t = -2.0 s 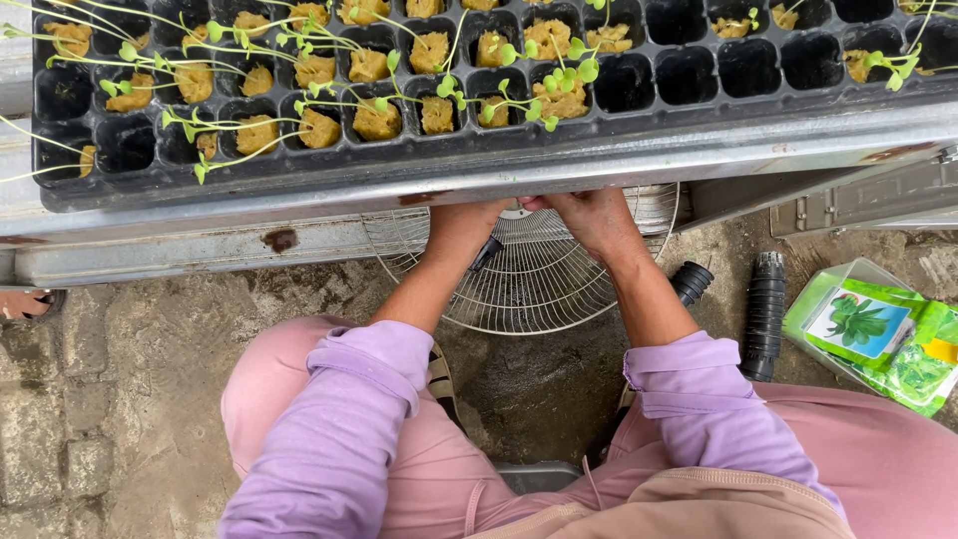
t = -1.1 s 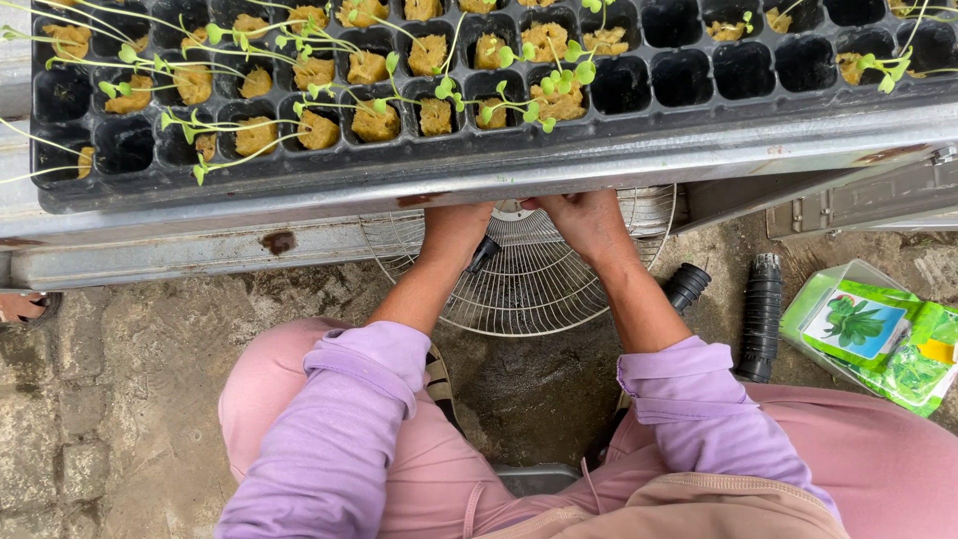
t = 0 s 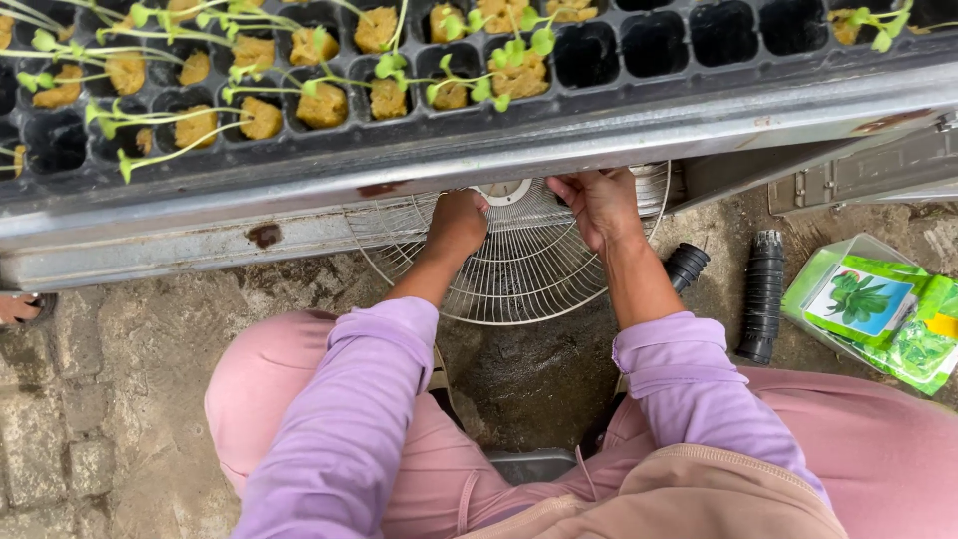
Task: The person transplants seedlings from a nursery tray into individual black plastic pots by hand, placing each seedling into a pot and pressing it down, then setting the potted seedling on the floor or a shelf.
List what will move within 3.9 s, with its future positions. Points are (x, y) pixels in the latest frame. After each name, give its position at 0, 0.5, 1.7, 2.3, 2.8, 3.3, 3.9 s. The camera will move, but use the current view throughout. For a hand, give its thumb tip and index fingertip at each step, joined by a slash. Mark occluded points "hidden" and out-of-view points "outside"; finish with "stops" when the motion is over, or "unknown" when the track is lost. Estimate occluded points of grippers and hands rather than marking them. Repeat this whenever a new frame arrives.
black plastic net pot: (474, 239) (474, 239) hidden hidden (544, 219) (515, 204) (538, 194)
seedling in yellow rockwool cube: hidden hidden hidden (569, 176) (584, 179) (573, 186) (580, 216)
left hand: (479, 207)/(483, 203) (488, 177)/(478, 169) (502, 192)/(494, 185) (475, 231)/(479, 203) (555, 241)/(536, 175) (532, 219)/(513, 164) (539, 222)/(527, 170)
right hand: (570, 156)/(567, 153) (573, 169)/(570, 166) (508, 224)/(513, 199) (582, 177)/(566, 161) (603, 183)/(584, 166) (601, 195)/(583, 186) (591, 217)/(565, 202)

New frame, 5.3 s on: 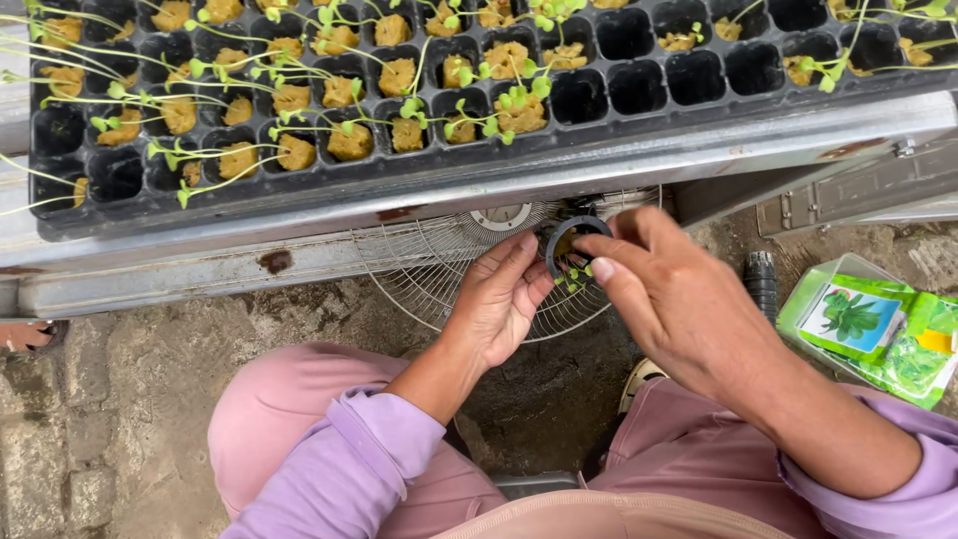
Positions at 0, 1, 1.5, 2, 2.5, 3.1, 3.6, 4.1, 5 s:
black plastic net pot: (575, 247) (566, 246) (572, 259) (559, 256) (561, 263) (549, 254) (572, 260) (439, 217) (427, 206)
seedling in yellow rockwool cube: (570, 258) (557, 257) (568, 268) (558, 265) (568, 267) (555, 246) (576, 255) (447, 220) (511, 199)
left hand: (527, 241)/(541, 236) (519, 235)/(536, 228) (530, 240)/(546, 227) (512, 228)/(536, 226) (521, 232)/(546, 220) (518, 229)/(542, 210) (541, 266)/(553, 235) (432, 203)/(427, 210) (609, 245)/(601, 219)
right hand: (605, 266)/(588, 234) (596, 286)/(580, 239) (596, 277)/(566, 283) (579, 323)/(574, 248) (572, 334)/(574, 271) (605, 339)/(574, 253) (660, 324)/(646, 269) (654, 351)/(623, 307) (633, 452)/(627, 389)

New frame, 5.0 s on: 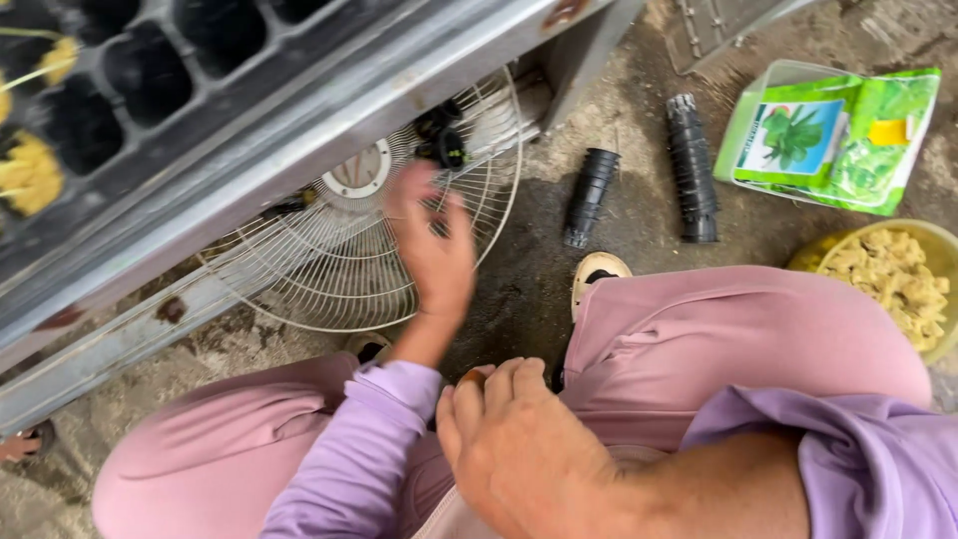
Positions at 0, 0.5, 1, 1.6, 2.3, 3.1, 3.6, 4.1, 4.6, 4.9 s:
black plastic net pot: hidden hidden hidden hidden (25, 382) hidden hidden outside stops
short stack of black net pots: (590, 196) (616, 191) (614, 191) (546, 261) stops
left hand: (454, 201)/(428, 177) (627, 224)/(588, 202) (614, 221)/(582, 198) (562, 334)/(537, 319) (288, 284)/(269, 253) (276, 295)/(256, 265) (352, 273)/(358, 268) (354, 281)/(342, 234) unknown

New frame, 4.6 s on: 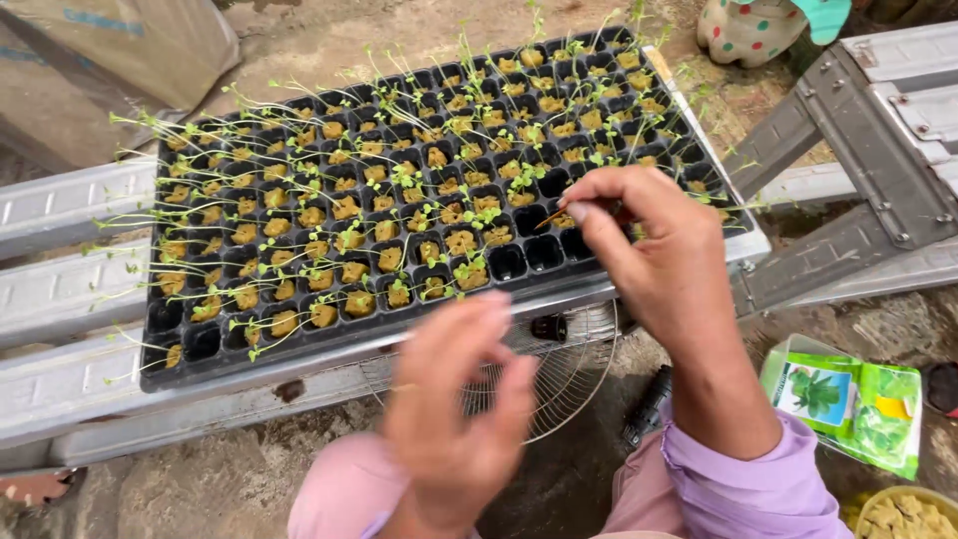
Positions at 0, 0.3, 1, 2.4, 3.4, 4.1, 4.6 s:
seedling in yellow rockwool cube: (472, 274) (472, 274) (472, 274) hidden (369, 293) (354, 371) (522, 369)
thin wooden stick: (555, 217) (516, 239) (497, 255) (505, 260) hidden hidden hidden
left hand: (526, 354)/(489, 312) (286, 299)/(232, 270) (444, 300)/(424, 251) (487, 291)/(486, 276) (404, 334)/(380, 295) (338, 410)/(274, 350) (489, 384)/(502, 348)
right hand: (581, 205)/(580, 189) (532, 226)/(534, 209) (508, 258)/(514, 249) (526, 253)/(531, 243) (528, 373)/(513, 370) (522, 367)/(515, 354) (496, 344)/(487, 347)

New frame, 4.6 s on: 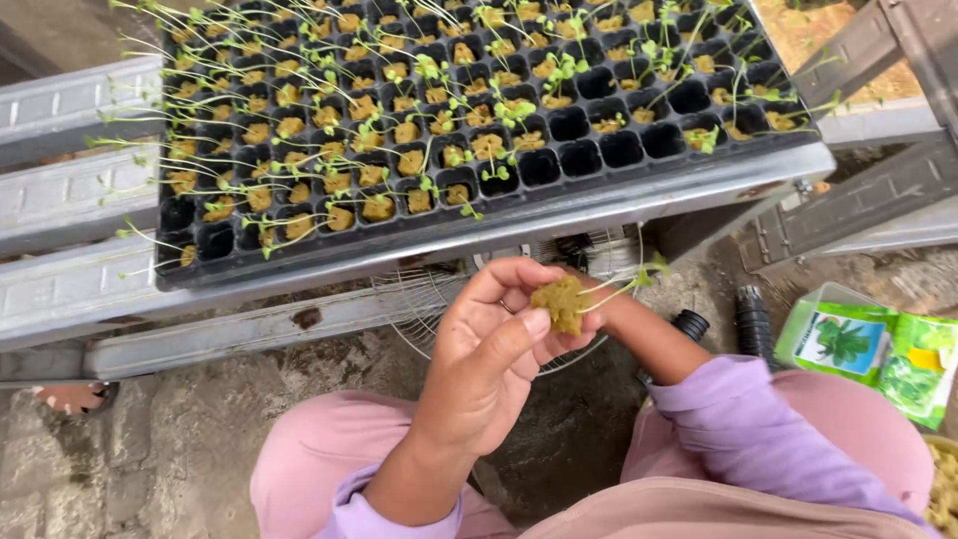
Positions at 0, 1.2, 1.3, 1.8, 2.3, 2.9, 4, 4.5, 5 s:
black plastic net pot: (474, 296) (474, 296) (476, 293) (509, 270) (532, 279) (507, 275) (511, 274) (526, 275) (532, 277)
seedling in yellow rockwool cube: (561, 304) (575, 311) (575, 303) (569, 283) (565, 281) hidden (556, 279) (547, 291) (549, 297)
left hand: (534, 312)/(547, 277) (526, 306)/(509, 306) (510, 313)/(481, 292) (505, 275)/(491, 269) (517, 280)/(523, 257) (534, 285)/(528, 255) (561, 294)/(550, 260) (524, 276)/(533, 269) (527, 278)/(536, 274)
right hand: (523, 287)/(513, 291) (575, 324)/(577, 301) (576, 316)/(581, 297) (582, 288)/(574, 275) (579, 289)/(585, 275) (580, 308)/(570, 273) (587, 299)/(573, 304) (571, 303)/(559, 270) (566, 306)/(558, 271)

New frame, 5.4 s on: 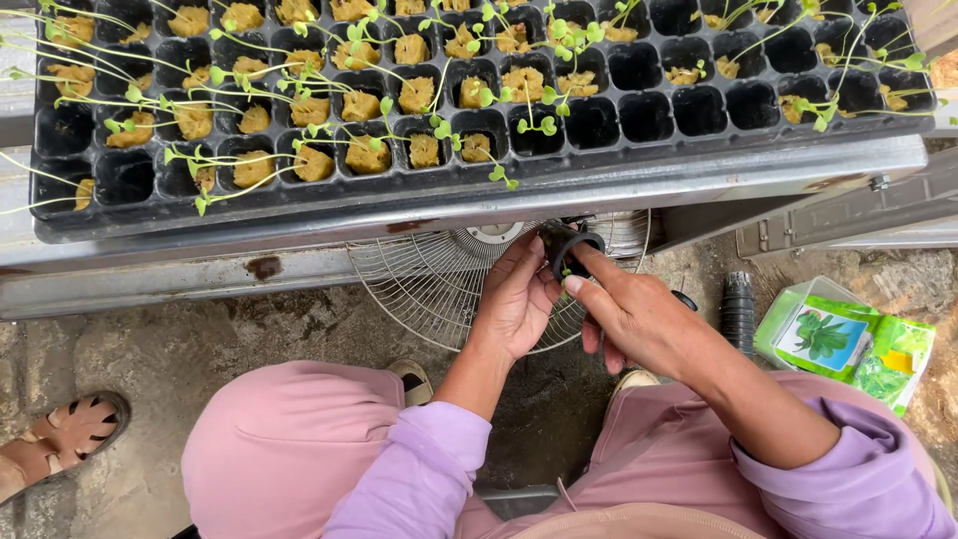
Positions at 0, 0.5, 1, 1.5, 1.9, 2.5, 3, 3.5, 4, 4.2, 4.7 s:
seedling in yellow rockwool cube: (564, 268) (561, 251) (557, 261) (580, 264) (579, 258) (561, 250) (576, 249) (554, 244) (552, 252) (557, 247) (554, 242)
right hand: (566, 276)/(561, 245) (582, 271)/(560, 271) (570, 286)/(572, 242) (575, 278)/(563, 278) (577, 300)/(576, 266) (568, 307)/(566, 256) (569, 294)/(573, 245) (572, 301)/(562, 256) (557, 290)/(569, 253) (557, 287)/(575, 258) (563, 287)/(569, 253)

